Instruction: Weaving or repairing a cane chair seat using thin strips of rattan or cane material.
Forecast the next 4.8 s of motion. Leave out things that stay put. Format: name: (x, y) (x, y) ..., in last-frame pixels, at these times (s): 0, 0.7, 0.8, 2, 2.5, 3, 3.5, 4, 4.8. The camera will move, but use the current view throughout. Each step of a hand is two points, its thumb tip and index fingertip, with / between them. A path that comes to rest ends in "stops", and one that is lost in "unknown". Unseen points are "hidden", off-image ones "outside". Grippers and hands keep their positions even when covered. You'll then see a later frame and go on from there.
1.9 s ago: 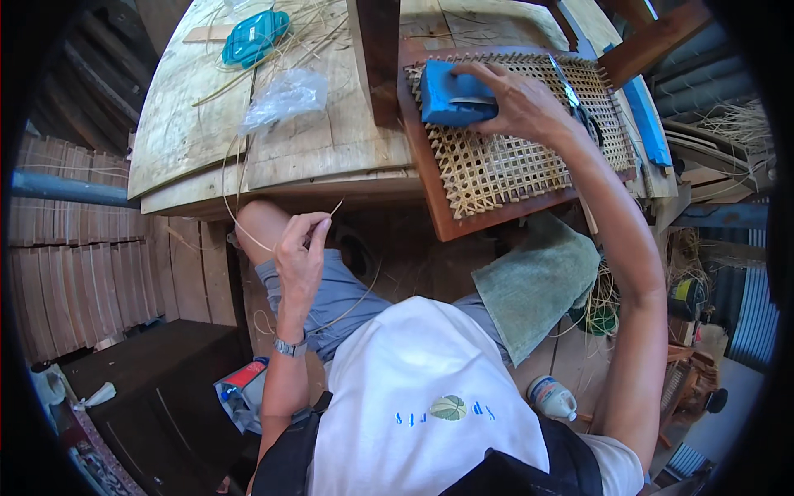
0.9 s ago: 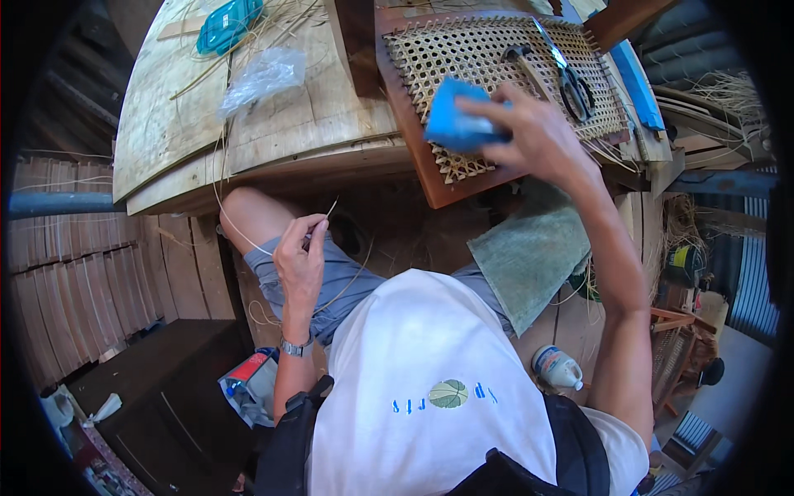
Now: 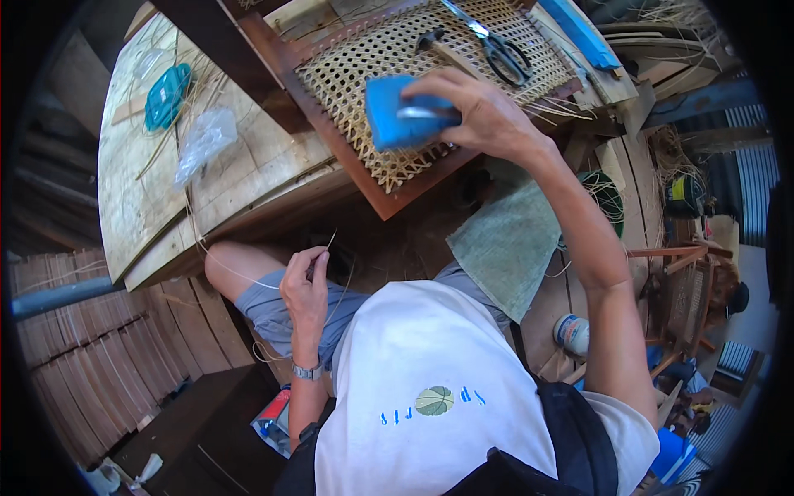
blue sponge: (404, 112) (455, 72) (463, 60) (352, 60) (350, 53) (345, 56) (523, 15) (525, 28) (525, 28)
small flat metal blade: (422, 113) hidden hidden hidden hidden hidden hidden (389, 88) (399, 97)
long thin cane strand: (248, 278) (251, 275) (251, 275) (238, 287) (245, 287) (243, 285) (330, 307) (272, 48) (312, 53)
left hand: (322, 256)/(321, 252) (328, 249)/(327, 246) (326, 251)/(325, 247) (315, 257)/(313, 254) (318, 258)/(316, 254) (316, 253)/(313, 249) (99, 223)/(97, 211) (253, 51)/(260, 48) (301, 54)/(303, 56)
right hand: (447, 129)/(416, 91) (465, 111)/(473, 66) (467, 98)/(481, 58) (355, 51)/(360, 53) (351, 42)/(359, 52) (343, 58)/(357, 58) (530, 29)/(533, 6) (410, 100)/(406, 86) (371, 136)/(355, 142)

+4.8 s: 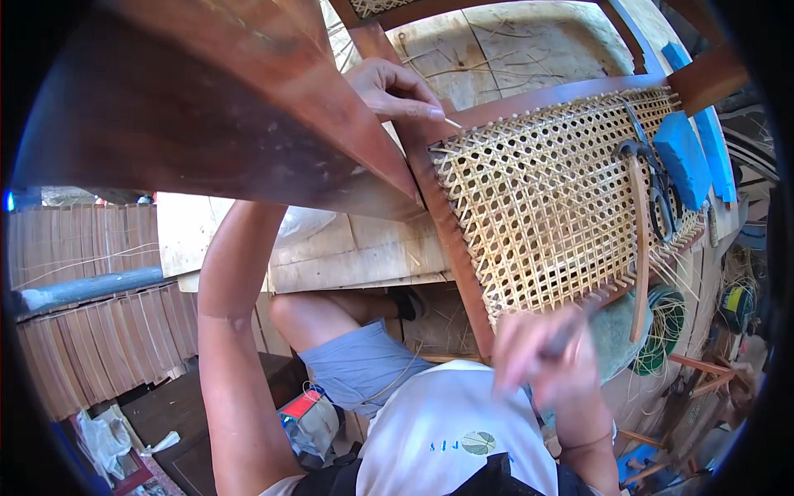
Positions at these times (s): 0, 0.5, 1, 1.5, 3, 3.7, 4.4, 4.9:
small flat metal blade: (564, 334) (541, 446) (532, 466) (495, 208) (459, 178) (456, 174) (508, 158) (538, 150)
long thin cane strand: (452, 123) (452, 124) (452, 125) (430, 145) (445, 152) (441, 151) (429, 158) (424, 163)
left hand: (437, 122)/(437, 119) (436, 120)/(435, 116) (439, 118)/(435, 120) (416, 132)/(414, 128) (437, 151)/(424, 144) (437, 150)/(426, 141) (425, 147)/(422, 140) (312, 224)/(307, 211)
right hand: (521, 389)/(499, 363) outside outside (514, 226)/(512, 203) (474, 201)/(473, 178) (477, 185)/(479, 174) (477, 183)/(499, 178) (504, 178)/(507, 181)

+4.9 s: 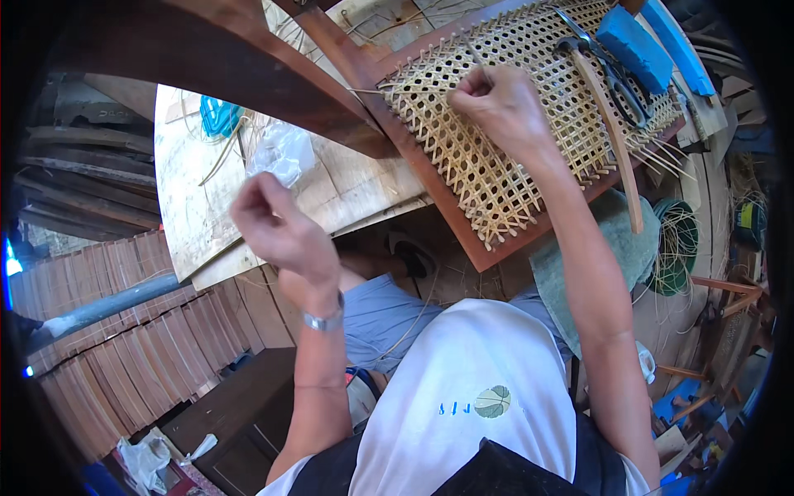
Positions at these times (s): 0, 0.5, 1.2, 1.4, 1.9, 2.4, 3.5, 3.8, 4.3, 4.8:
small flat metal blade: (479, 64) (472, 70) (421, 106) (422, 106) (418, 101) hidden (442, 106) (442, 110) (454, 109) (467, 110)
left hand: (283, 163)/(277, 155) (428, 79)/(418, 71) (395, 60)/(394, 56) (389, 62)/(392, 57) (396, 67)/(400, 60) (396, 75)/(405, 65) (410, 67)/(405, 62) (403, 66)/(403, 61) (409, 78)/(407, 66) (450, 81)/(436, 73)
right hand: (454, 97)/(460, 101) (472, 86)/(482, 92) (440, 103)/(442, 114) (432, 102)/(438, 111) (430, 96)/(437, 109) (429, 82)/(441, 80) (438, 99)/(452, 120) (433, 97)/(447, 116) (451, 91)/(466, 90) (469, 105)/(481, 117)

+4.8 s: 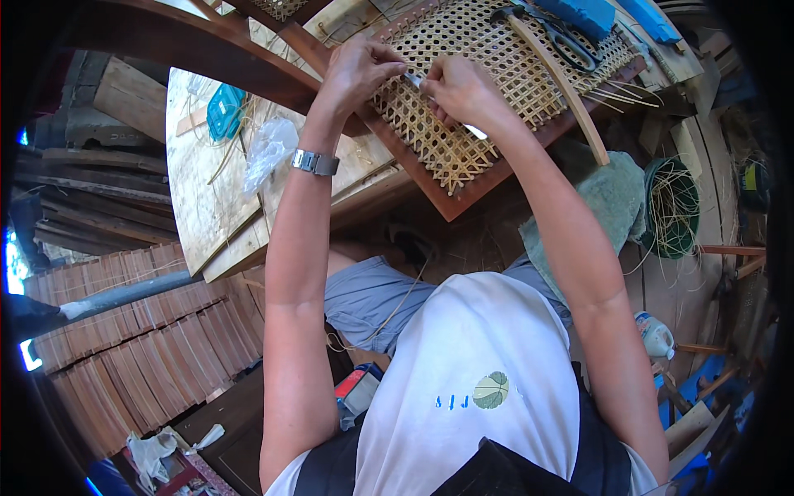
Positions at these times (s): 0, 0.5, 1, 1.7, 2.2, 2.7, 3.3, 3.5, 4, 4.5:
blue sponge: (578, 14) (578, 14) (578, 14) (578, 14) (578, 14) (578, 14) outside (571, 2) stops
small flat metal blade: (422, 86) (423, 97) (413, 88) (411, 84) (482, 71) (557, 66) (465, 58) (432, 60) (439, 58) (525, 86)
wooden-handled hammer: (562, 79) (562, 79) (562, 79) (562, 79) (562, 79) (533, 49) (534, 8) (561, 29) stops
left hand: (403, 64)/(393, 61) (406, 57)/(407, 56) (398, 62)/(393, 64) (385, 60)/(375, 59) (386, 71)/(384, 68) (379, 86)/(384, 75) (343, 137)/(341, 124) (329, 134)/(331, 124) (298, 106)/(306, 102) (300, 87)/(304, 89)
right hand: (421, 80)/(437, 91) (413, 83)/(425, 94) (412, 87)/(427, 97) (407, 78)/(421, 87) (398, 71)/(424, 71) (544, 81)/(570, 77) (530, 35)/(532, 13) (438, 69)/(448, 62) (432, 77)/(453, 72) (505, 98)/(521, 97)

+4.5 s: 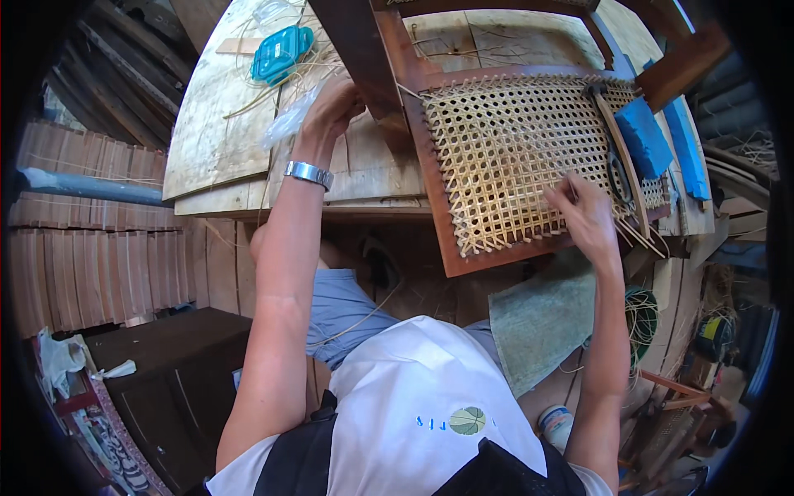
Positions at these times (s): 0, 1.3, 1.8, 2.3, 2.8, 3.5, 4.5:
small flat metal blade: (571, 190) (427, 75) (444, 68) (453, 69) hidden hidden (520, 145)
long thin cane strand: (408, 91) (300, 144) (288, 157) (274, 174) (258, 195) (258, 196) hidden
left hand: (372, 76)/(374, 79) (386, 65)/(395, 69) (381, 66)/(383, 61) (397, 69)/(403, 64) (356, 78)/(356, 81) (393, 138)/(390, 131) (417, 124)/(408, 91)
right hand: (549, 191)/(562, 197) (418, 90)/(425, 83) (435, 86)/(440, 79) (434, 84)/(445, 84) (427, 75)/(438, 66) (431, 80)/(437, 68) (511, 144)/(524, 150)

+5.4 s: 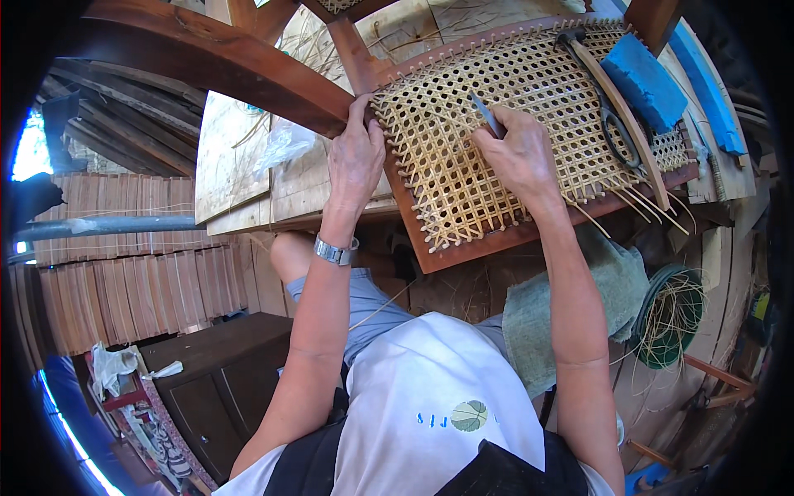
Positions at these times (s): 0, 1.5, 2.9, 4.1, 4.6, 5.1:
small flat metal blade: (488, 117) (517, 174) (505, 225) (459, 195) (436, 69) (376, 74)
left hand: (373, 120)/(367, 98) (379, 143)/(379, 106) (288, 139)/(290, 129) (282, 179)/(281, 178) (413, 141)/(387, 110) (431, 132)/(389, 104)
right hand: (484, 131)/(497, 136) (507, 182)/(518, 172) (473, 230)/(476, 223) (426, 198)/(428, 185) (410, 94)/(410, 83) (383, 84)/(389, 76)

